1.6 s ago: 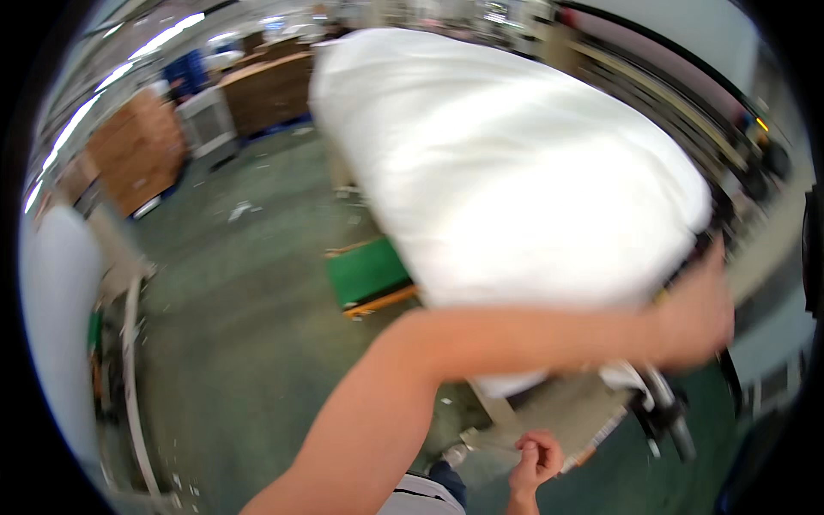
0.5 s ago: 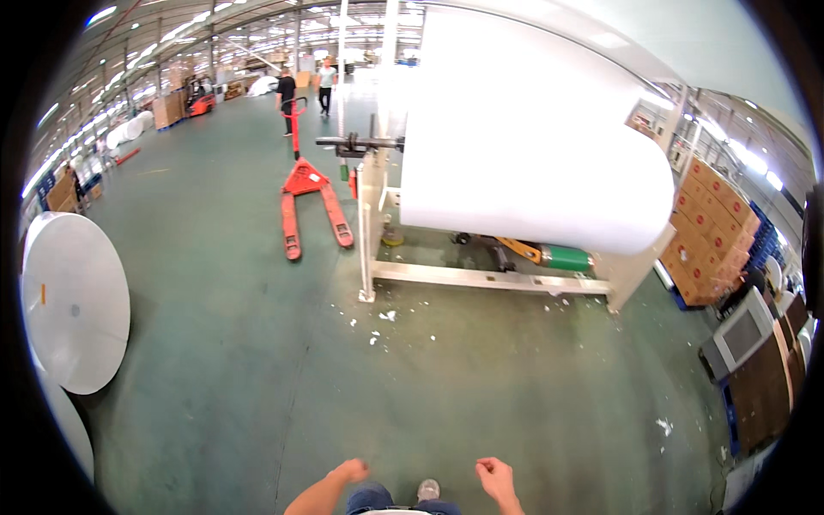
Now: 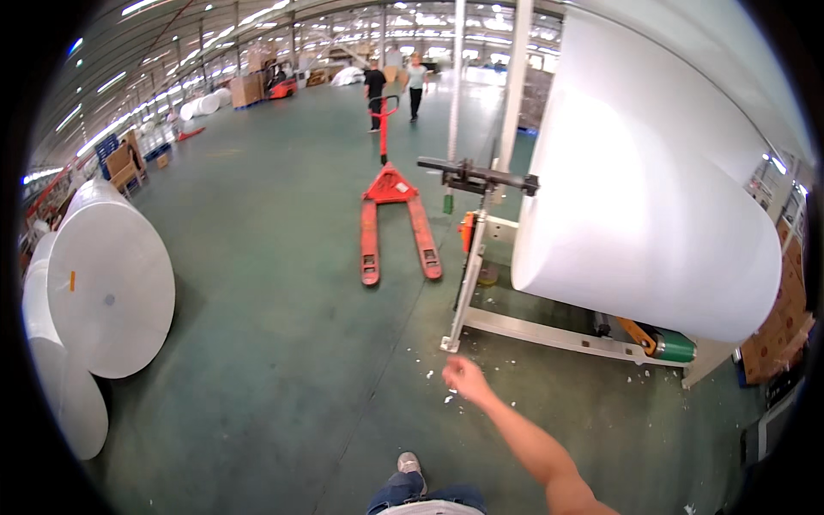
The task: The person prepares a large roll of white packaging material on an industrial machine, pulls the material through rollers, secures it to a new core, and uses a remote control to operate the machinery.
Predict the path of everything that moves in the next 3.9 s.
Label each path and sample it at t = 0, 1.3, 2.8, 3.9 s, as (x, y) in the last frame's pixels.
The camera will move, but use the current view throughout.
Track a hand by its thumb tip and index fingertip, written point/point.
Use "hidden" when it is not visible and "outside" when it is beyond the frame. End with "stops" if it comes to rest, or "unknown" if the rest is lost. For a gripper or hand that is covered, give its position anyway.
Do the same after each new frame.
orange remote control: (467, 232) (470, 239) (218, 271) hidden
left hand: outside (294, 284)/(294, 287) (242, 297)/(245, 305) (127, 497)/(129, 501)
right hand: (441, 372)/(447, 360) (475, 240)/(484, 246) (236, 301)/(244, 308) (129, 491)/(136, 502)

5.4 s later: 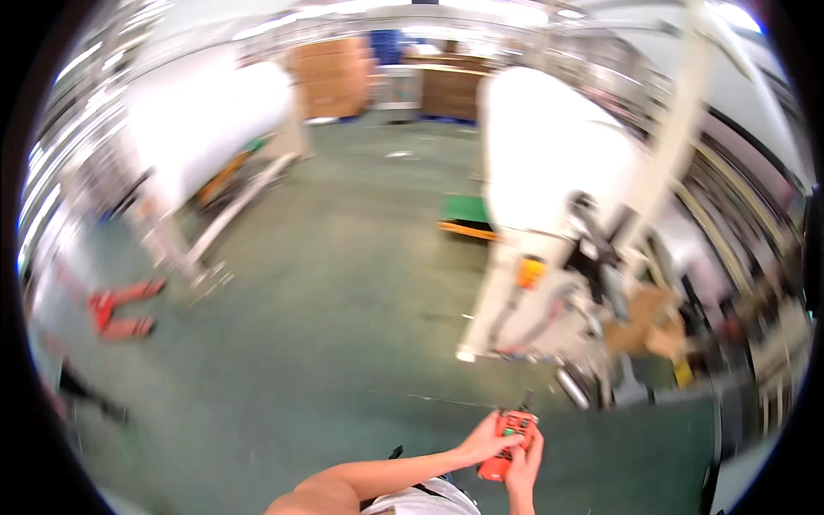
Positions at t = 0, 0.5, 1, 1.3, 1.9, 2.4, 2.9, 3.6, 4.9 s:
orange remote control: (507, 445) (462, 470) outside outside outside (505, 500) (513, 502) outside outside
left hand: (515, 436)/(511, 420) (464, 460)/(441, 457) outside outside outside (507, 486)/(492, 480) (513, 489)/(500, 480) (489, 506)/(473, 501) (482, 505)/(469, 498)
right hand: (511, 443)/(524, 425) (461, 460)/(448, 443) outside outside outside (515, 495)/(509, 469) (522, 497)/(517, 471) (496, 513)/(487, 490) (491, 513)/(481, 490)

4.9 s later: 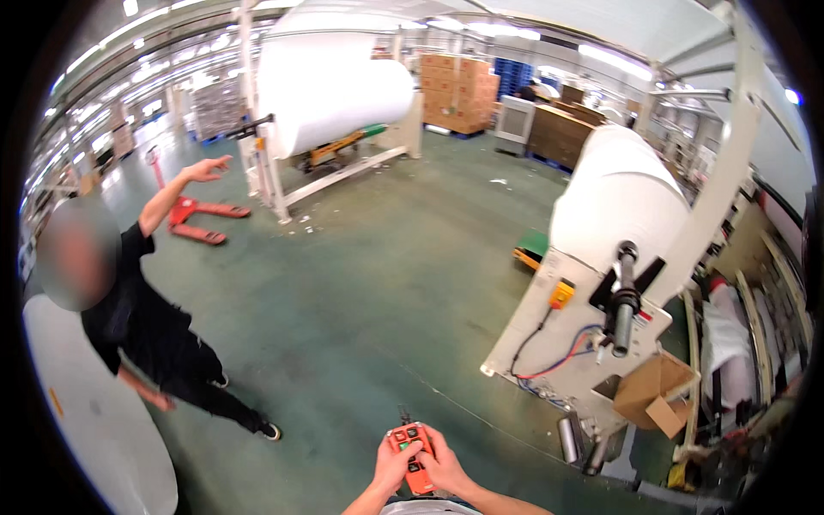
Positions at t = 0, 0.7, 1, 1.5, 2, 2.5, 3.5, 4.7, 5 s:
left hand: (422, 446)/(416, 437) (428, 444)/(421, 434) (427, 445)/(421, 433) (429, 445)/(422, 435) (428, 446)/(419, 437) (422, 446)/(414, 439) (417, 439)/(405, 431) (390, 436)/(391, 426) (419, 440)/(406, 427)

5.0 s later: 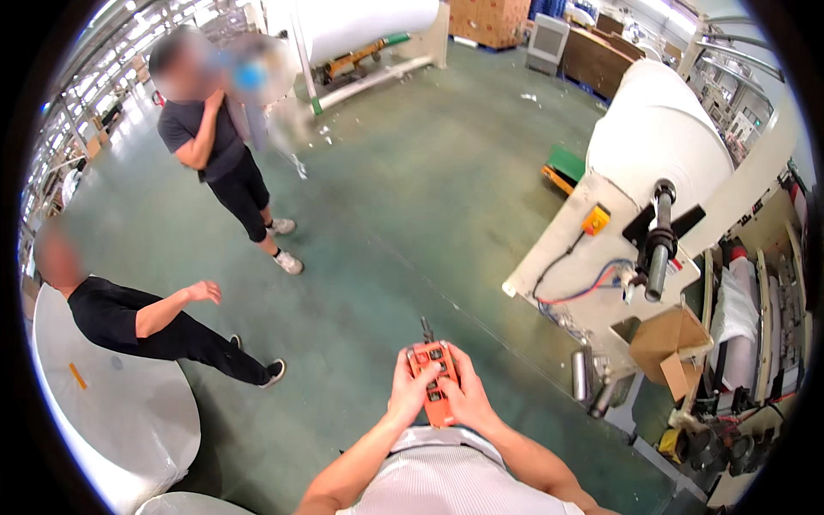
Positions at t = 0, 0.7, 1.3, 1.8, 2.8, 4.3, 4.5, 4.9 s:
orange remote control: (435, 382) (430, 392) (429, 396) (430, 397) (474, 405) (543, 405) (539, 402) (547, 386)
left hand: (439, 369)/(426, 352) (433, 372)/(419, 360) (434, 378)/(422, 366) (432, 381)/(428, 369) (478, 391)/(473, 379) (550, 390)/(538, 378) (544, 387)/(533, 375) (555, 373)/(545, 359)
right hand: (444, 382)/(450, 349) (436, 386)/(442, 354) (437, 392)/(444, 361) (438, 395)/(448, 365) (485, 404)/(496, 376) (552, 401)/(560, 376) (548, 399)/(557, 373) (557, 383)/(568, 359)

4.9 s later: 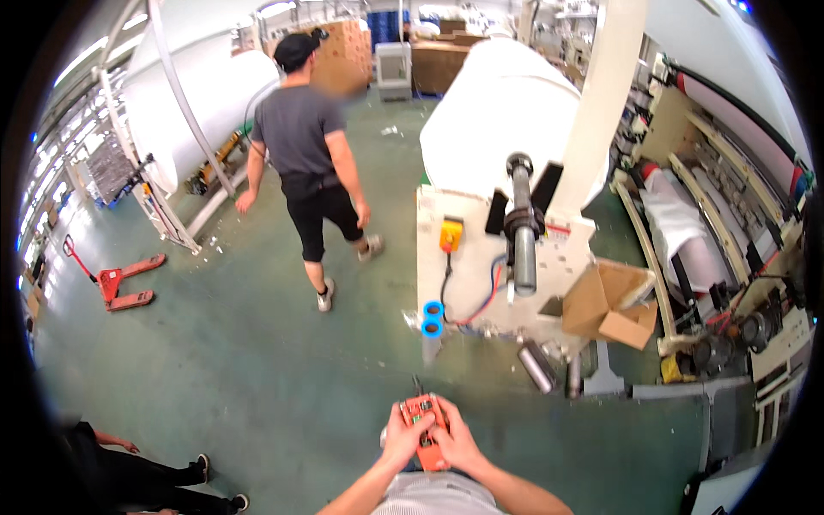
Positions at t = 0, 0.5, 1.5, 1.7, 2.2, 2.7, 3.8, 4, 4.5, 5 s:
orange remote control: (427, 431) (404, 408) (422, 375) (421, 364) (419, 331) (513, 377) (566, 404) stops
white lifting sling with green loop: (180, 97) (180, 97) (155, 127) (180, 96) (253, 57) (409, 114) (505, 90) (498, 82) (523, 61) (505, 83)
left hand: (431, 416)/(418, 405) (409, 396)/(401, 383) (198, 199)/(181, 204) (229, 192)/(228, 195) (337, 198)/(342, 190) (455, 212)/(453, 187) (559, 166)/(547, 153) (560, 175)/(550, 161) (559, 169)/(559, 148) (554, 152)/(543, 132)
right hand: (434, 427)/(438, 399) (412, 407)/(424, 379) (420, 393)/(424, 379) (426, 383)/(430, 366) (430, 337)/(434, 324) (525, 378)/(529, 365) (574, 404)/(579, 393) (571, 397)/(576, 386) (568, 404)/(575, 389) (572, 400)/(578, 381)

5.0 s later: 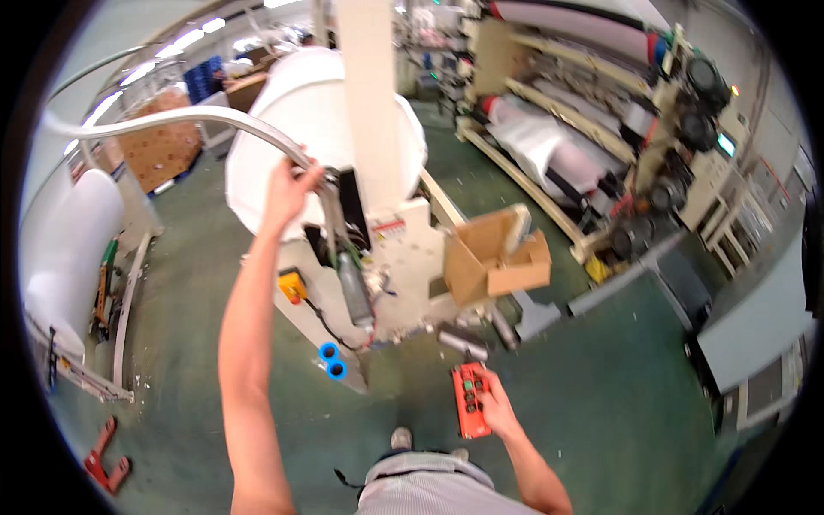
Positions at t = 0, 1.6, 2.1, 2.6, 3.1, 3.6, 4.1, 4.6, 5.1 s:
orange remote control: (471, 400) hidden hidden hidden hidden hidden hidden (450, 415) (417, 487)
white lifting sling with green loop: (245, 124) (195, 133) (185, 137) (183, 109) (199, 79) (277, 47) (272, 78) (282, 96) (282, 96)
left hand: (318, 168)/(305, 151) (318, 168)/(301, 153) (313, 169)/(296, 155) (318, 167)/(304, 157) (319, 167)/(306, 160) (316, 165)/(304, 152) (311, 180)/(277, 165) (451, 417)/(420, 387) (427, 491)/(395, 468)
right hand: (480, 393)/(477, 372) (506, 414)/(501, 416) (497, 400)/(491, 403) (495, 390)/(489, 395) (501, 398)/(495, 404) (505, 410)/(499, 416) (519, 420)/(514, 420) (457, 390)/(448, 383) (416, 465)/(410, 461)

